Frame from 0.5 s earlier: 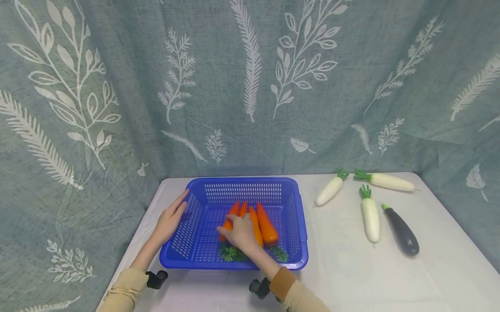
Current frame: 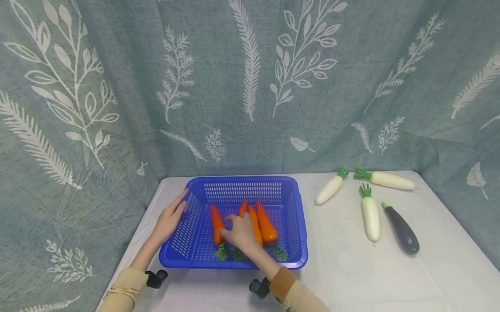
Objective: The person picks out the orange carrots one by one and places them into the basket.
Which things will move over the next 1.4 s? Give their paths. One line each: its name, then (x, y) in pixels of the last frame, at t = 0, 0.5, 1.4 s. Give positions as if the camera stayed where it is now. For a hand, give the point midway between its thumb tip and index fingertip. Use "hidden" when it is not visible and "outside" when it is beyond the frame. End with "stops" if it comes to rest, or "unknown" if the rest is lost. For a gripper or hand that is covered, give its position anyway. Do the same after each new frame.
right hand: (214, 223) (214, 218) (230, 203)

